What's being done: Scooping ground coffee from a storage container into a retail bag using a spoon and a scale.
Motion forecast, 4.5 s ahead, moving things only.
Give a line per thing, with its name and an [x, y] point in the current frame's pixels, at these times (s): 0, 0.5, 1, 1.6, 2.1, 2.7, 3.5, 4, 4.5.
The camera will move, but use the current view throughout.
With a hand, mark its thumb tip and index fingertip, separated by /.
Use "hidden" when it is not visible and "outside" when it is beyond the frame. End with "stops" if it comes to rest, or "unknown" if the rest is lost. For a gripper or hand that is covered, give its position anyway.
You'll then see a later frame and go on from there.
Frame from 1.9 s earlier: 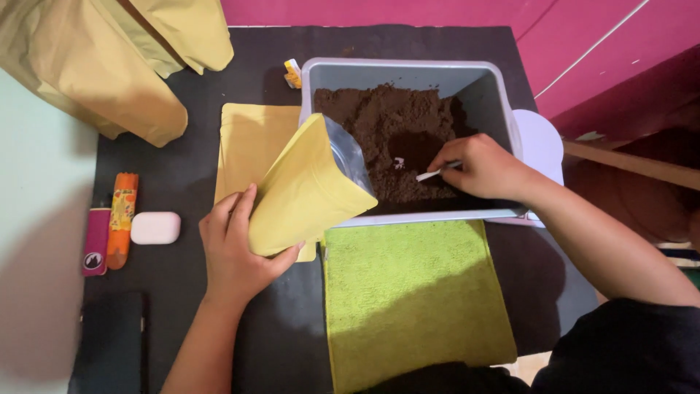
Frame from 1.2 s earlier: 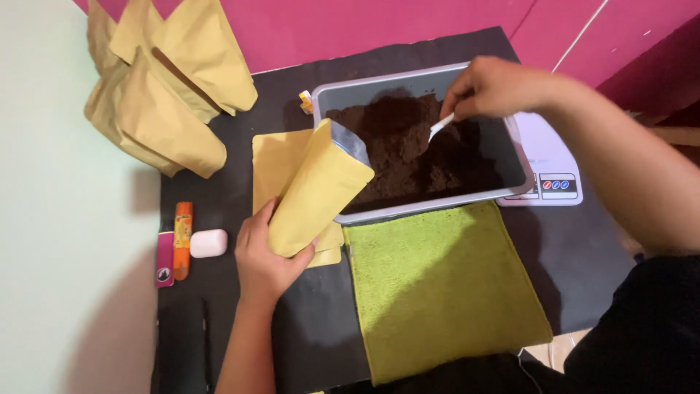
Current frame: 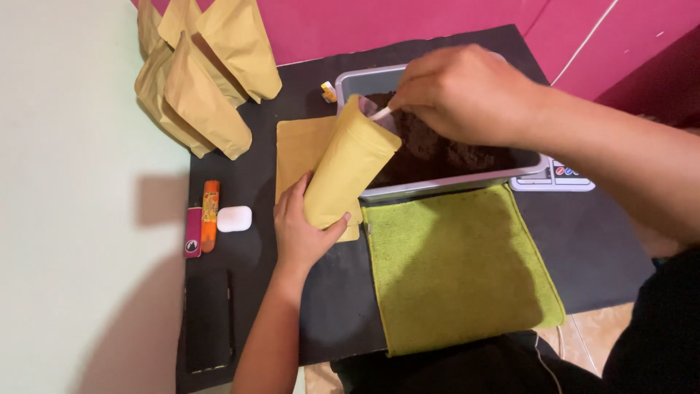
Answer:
open foil-lined kraft pouch: [350, 164] [351, 165] [341, 161] [345, 165] [344, 166] [343, 166] [343, 166] [369, 162] [393, 106]
white plastic spoon: [383, 113] [414, 116] [428, 91] [405, 136] [408, 148] [439, 91] [384, 112] [439, 136] [482, 77]
left hand: [343, 215]/[308, 175] [346, 218]/[308, 174] [337, 216]/[303, 172] [332, 218]/[303, 172] [332, 217]/[303, 172] [334, 217]/[303, 175] [336, 215]/[305, 173] [345, 212]/[321, 176] [349, 160]/[345, 98]
right hand: [411, 100]/[392, 106] [435, 113]/[434, 114] [445, 84]/[437, 82] [418, 128]/[406, 131] [409, 136]/[405, 138] [441, 78]/[440, 83] [416, 103]/[395, 107] [477, 130]/[462, 138] [507, 71]/[477, 28]

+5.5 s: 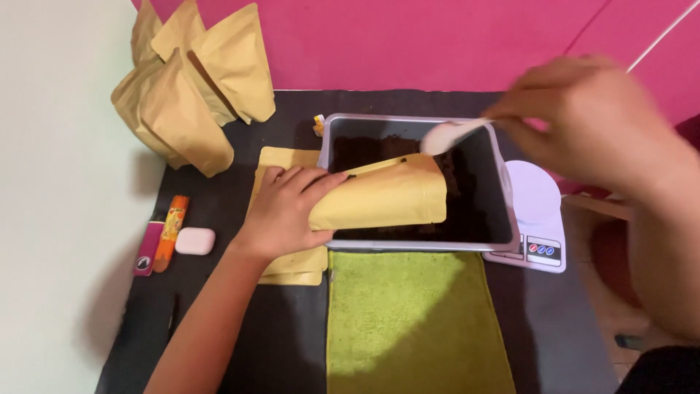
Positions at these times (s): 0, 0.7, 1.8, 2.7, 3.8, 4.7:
open foil-lined kraft pouch: [377, 195] [385, 200] [373, 179] [447, 270] stops
white plastic spoon: [468, 128] [457, 133] [467, 155] [441, 204] stops
flat empty kraft pouch: [288, 170] [288, 170] [288, 170] [288, 170] [288, 170] [242, 235]
left hand: [329, 232]/[345, 176] [335, 238]/[350, 182] [349, 257]/[311, 190] [277, 280]/[259, 262] [228, 291]/[212, 293] [178, 284]/[173, 294]
right hand: [492, 121]/[489, 116] [502, 115]/[495, 133] [478, 165]/[471, 153] [485, 324]/[528, 240] [465, 320]/[483, 268] [464, 306]/[480, 274]

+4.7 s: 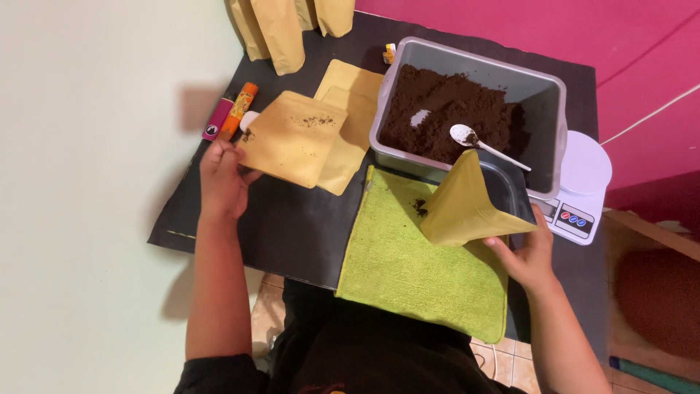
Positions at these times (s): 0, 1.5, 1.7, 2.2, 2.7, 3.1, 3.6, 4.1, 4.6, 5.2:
open foil-lined kraft pouch: [472, 201] [474, 204] [471, 205] [479, 205] [376, 140] [367, 124] [358, 138] [369, 128] [382, 120] [381, 113]
white plastic spoon: [488, 149] [488, 149] [488, 149] [488, 149] [483, 146] [507, 111] [470, 124] [458, 141] [452, 150] [494, 115]
flat empty kraft pouch: [292, 139] [334, 41] [303, 109] [317, 116] stops
left hand: [238, 150]/[233, 156] [253, 42]/[250, 48] [252, 114]/[250, 118] [482, 261]/[441, 172] [409, 199]/[379, 135] [352, 156]/[341, 87] [352, 172]/[329, 109] [351, 160]/[343, 100] [352, 147]/[340, 99] [354, 151]/[337, 103]
right hand: [483, 236]/[507, 213] [504, 236]/[531, 197] [505, 234]/[531, 196] [543, 140]/[538, 122] [496, 160]/[499, 151] [539, 109]/[522, 107] [485, 118]/[474, 117] [467, 135]/[457, 135] [458, 141]/[450, 142] [506, 106]/[496, 106]

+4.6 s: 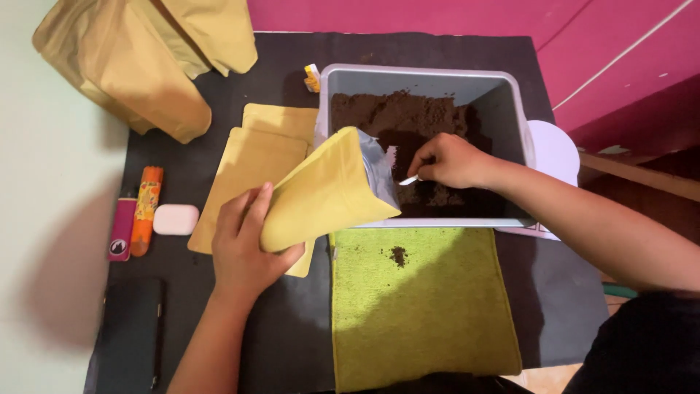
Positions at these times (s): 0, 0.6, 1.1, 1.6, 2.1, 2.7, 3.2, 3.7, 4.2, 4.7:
open foil-lined kraft pouch: [327, 192] [324, 186] [324, 189] [322, 193] [318, 188] [313, 228] [385, 309] [676, 154] [621, 143] [619, 141]
white plastic spoon: [412, 180] [451, 143] [464, 98] [405, 118] [391, 126] [432, 161] stops
left hand: [301, 230]/[268, 187] [306, 239]/[266, 193] [307, 244]/[270, 197] [308, 247]/[272, 198] [312, 251]/[274, 195] [296, 288]/[266, 204] [346, 323]/[356, 259] [350, 324]/[357, 252] [353, 318]/[359, 257] [345, 251]/[330, 228]
right hand: [417, 173]/[409, 175] [463, 137]/[451, 136] [487, 87]/[471, 93] [425, 101]/[409, 109] [438, 134]/[421, 126] [422, 209]/[404, 177] [471, 380]/[470, 380] outside outside [504, 275]/[509, 272]

